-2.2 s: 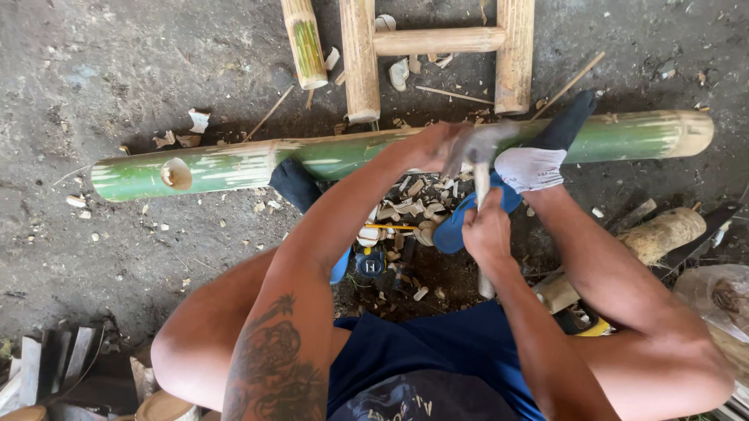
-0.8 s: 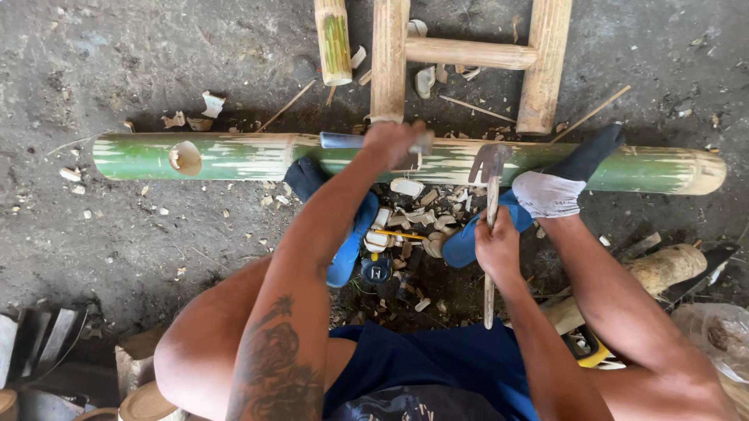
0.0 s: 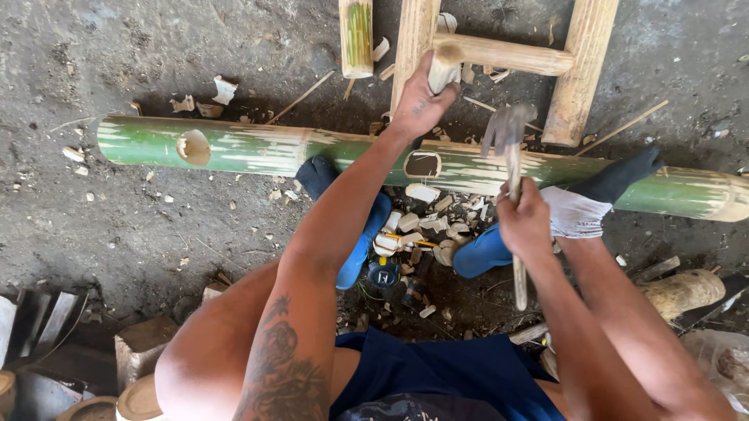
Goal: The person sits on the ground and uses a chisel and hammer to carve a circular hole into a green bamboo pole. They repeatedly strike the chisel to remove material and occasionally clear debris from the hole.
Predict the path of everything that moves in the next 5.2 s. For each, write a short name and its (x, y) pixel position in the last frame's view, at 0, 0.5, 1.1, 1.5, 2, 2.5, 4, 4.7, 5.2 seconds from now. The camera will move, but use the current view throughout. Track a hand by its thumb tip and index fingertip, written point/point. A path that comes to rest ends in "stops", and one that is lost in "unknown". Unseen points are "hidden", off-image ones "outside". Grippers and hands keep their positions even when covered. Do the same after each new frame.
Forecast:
claw hammer with wooden handle: (514, 175) (576, 80) (482, 87) (590, 43) (458, 120) (549, 124) (464, 145) (519, 134) (511, 84)
chisel with wooden handle: (440, 80) (440, 80) (435, 99) (435, 94) (438, 95) (441, 96) hidden (430, 114) (418, 120)
left hand: (455, 85)/(450, 54) (454, 92)/(450, 64) (451, 104)/(456, 68) (449, 106)/(450, 80) (443, 135)/(443, 116) (458, 103)/(456, 74) (449, 142)/(451, 114) (450, 123)/(440, 90) (440, 125)/(427, 94)
right hand: (505, 195)/(507, 190) (563, 104)/(568, 88) (509, 113)/(514, 93) (525, 95)/(538, 66) (477, 153)/(486, 136) (539, 149)/(543, 137) (474, 170)/(483, 145) (516, 165)/(519, 154) (513, 137)/(525, 112)

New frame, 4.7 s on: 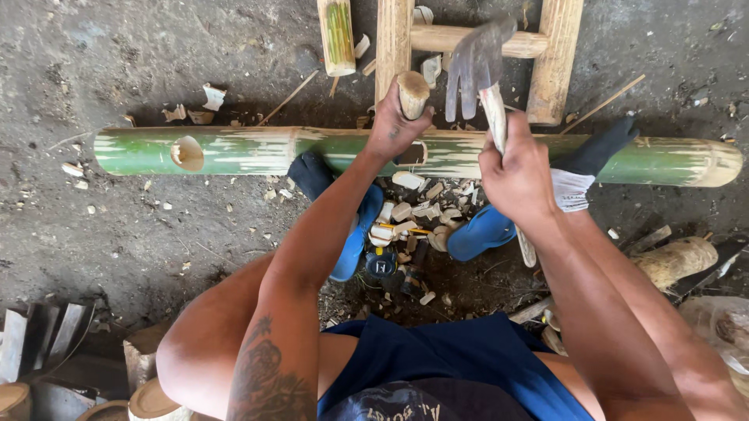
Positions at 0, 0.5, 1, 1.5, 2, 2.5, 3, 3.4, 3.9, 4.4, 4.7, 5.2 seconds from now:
claw hammer with wooden handle: (495, 115) (480, 65) (437, 86) (441, 141) (470, 118) (443, 109) (390, 114) (376, 113) (445, 134) (501, 116) (510, 100) (448, 58)
chisel with wooden handle: (411, 103) (400, 110) (401, 123) (393, 119) (384, 114) (370, 120) (375, 141) (381, 145) (388, 143) (406, 88) (410, 74) (418, 80)
left hand: (432, 111)/(419, 79) (421, 113)/(407, 83) (418, 128)/(406, 116) (444, 161)/(433, 121) (408, 109)/(389, 89) (407, 122)/(385, 102) (402, 135)/(382, 122) (405, 139)/(394, 134) (420, 153)/(405, 122) (422, 70)/(396, 49) (431, 56)/(415, 43) (441, 69)/(424, 50)
right hand: (495, 145)/(496, 134) (486, 117)/(495, 92) (462, 144)/(472, 120) (458, 176)/(465, 156) (478, 155)/(484, 140) (459, 145)/(465, 124) (424, 147)/(428, 128) (428, 155)/(428, 137) (458, 161)/(464, 140) (503, 144)/(503, 137) (514, 132)/(512, 124) (482, 84)/(489, 57)

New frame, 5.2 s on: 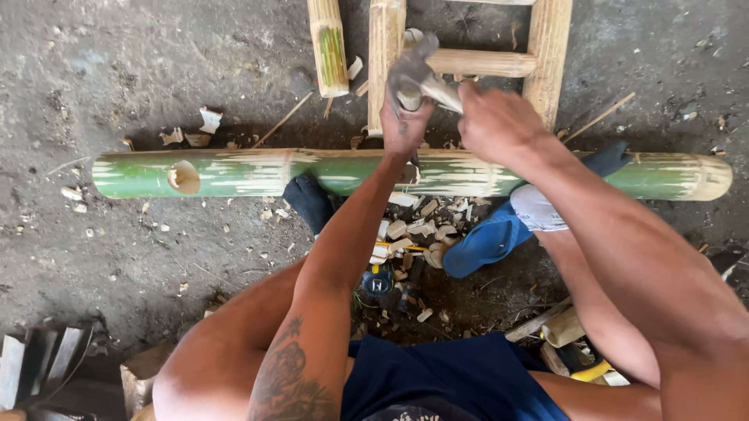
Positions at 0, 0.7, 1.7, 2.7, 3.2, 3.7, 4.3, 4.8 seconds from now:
claw hammer with wooden handle: (435, 90) (515, 21) (504, 144) (443, 144) (470, 173) (497, 176) (491, 163) (478, 179)
chisel with wooden handle: (408, 108) (416, 108) (398, 120) (416, 146) (416, 165) (398, 131) (423, 156) (425, 159)
left hand: (430, 96)/(413, 79) (434, 109)/(418, 94) (417, 109)/(405, 97) (442, 141)/(434, 129) (433, 156)/(418, 132) (429, 135)/(410, 111) (449, 167)/(440, 141) (451, 172)/(442, 145)
right hand: (469, 115)/(475, 89) (504, 48)/(503, 27) (508, 178)/(510, 166) (467, 167)/(475, 150) (480, 199)/(491, 180) (498, 201)/(504, 190) (495, 197)/(502, 183) (479, 205)/(495, 183)

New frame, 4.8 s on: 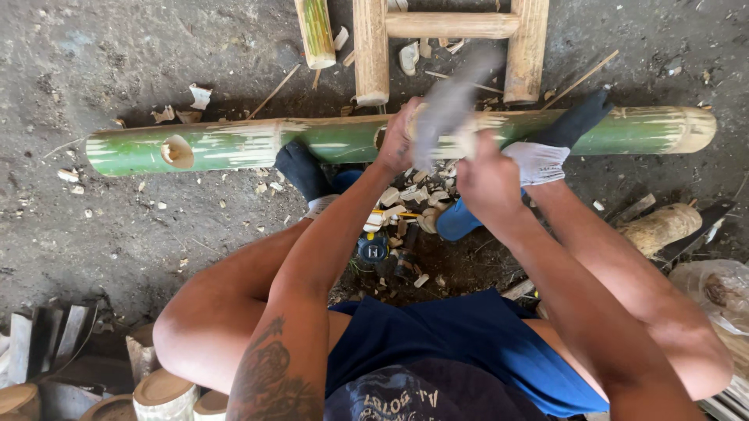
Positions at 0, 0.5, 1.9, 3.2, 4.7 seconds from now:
claw hammer with wooden handle: (462, 134) (446, 146) (455, 141) (457, 151) (485, 165)
chisel with wooden handle: (414, 126) (415, 139) hidden (399, 98) (422, 98)
left hand: (440, 137)/(431, 111) (430, 146)/(429, 113) (439, 141)/(440, 114) (420, 104)/(407, 84) (447, 113)/(442, 91)
right hand: (465, 160)/(479, 137) (459, 169)/(469, 153) (468, 163)/(478, 143) (463, 174)/(470, 157) (482, 181)/(483, 177)

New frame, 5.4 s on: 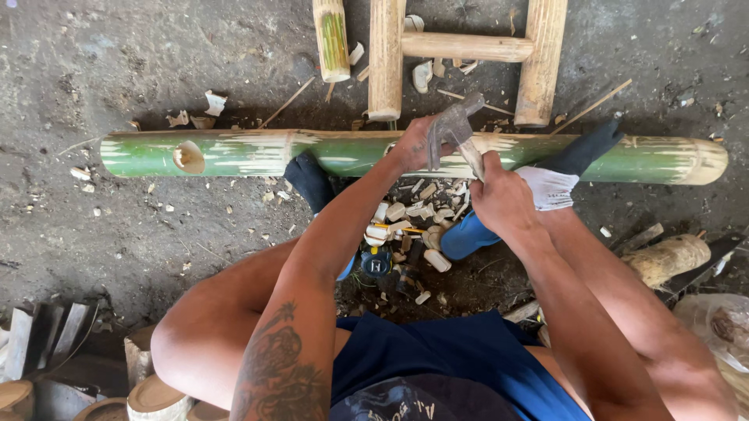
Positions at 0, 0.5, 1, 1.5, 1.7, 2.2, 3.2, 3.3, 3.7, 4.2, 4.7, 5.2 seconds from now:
claw hammer with wooden handle: (469, 153) (486, 136) (467, 139) (458, 129) (415, 135) (408, 145) (455, 164) (474, 160) (458, 130) (443, 114) (407, 123) (401, 120)
chisel with wooden handle: (432, 126) (430, 138) (365, 123) (369, 132) (375, 139) (391, 151) (401, 123) (400, 128) (381, 121) (375, 111) (379, 133) (380, 132)
left hand: (458, 147)/(462, 126) (452, 153)/(456, 136) (384, 114)/(375, 105) (392, 129)/(387, 121) (407, 142)/(398, 125) (413, 146)/(406, 133) (420, 129)/(410, 114) (418, 125)/(405, 111) (409, 121)/(398, 117) (413, 121)/(402, 106) (404, 130)/(395, 109) (410, 144)/(398, 115)
right hand: (482, 179)/(490, 166) (482, 167)/(494, 149) (473, 166)/(480, 150) (463, 154)/(468, 140) (438, 158)/(443, 142) (436, 161)/(434, 141) (461, 186)/(471, 169) (474, 181)/(482, 166) (465, 155)/(470, 141) (454, 137)/(460, 117) (436, 143)/(435, 119) (434, 149)/(435, 126)

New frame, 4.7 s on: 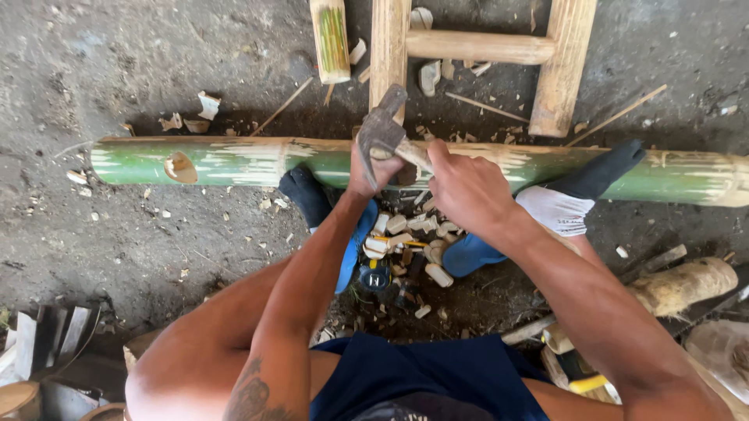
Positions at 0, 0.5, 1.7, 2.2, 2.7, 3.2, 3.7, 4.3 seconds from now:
claw hammer with wooden handle: (410, 152) (403, 147) (422, 162) (434, 161) (462, 194) (491, 184) (487, 148) (491, 142)
chisel with wooden handle: (380, 152) (382, 151) (377, 151) (371, 147) (402, 196) (385, 139) (409, 145) (421, 152)
left hand: (408, 150)/(398, 127) (413, 165)/(402, 132) (413, 151)/(404, 138) (411, 158)/(406, 147) (420, 190)/(413, 174) (412, 142)/(402, 124) (438, 145)/(431, 135) (445, 163)/(441, 141)
right hand: (440, 175)/(440, 148) (438, 181)/(440, 155) (451, 187)/(455, 160) (456, 194)/(460, 172) (466, 213)/(475, 198) (489, 209)/(498, 197) (482, 168)/(486, 153) (489, 173)/(493, 156)

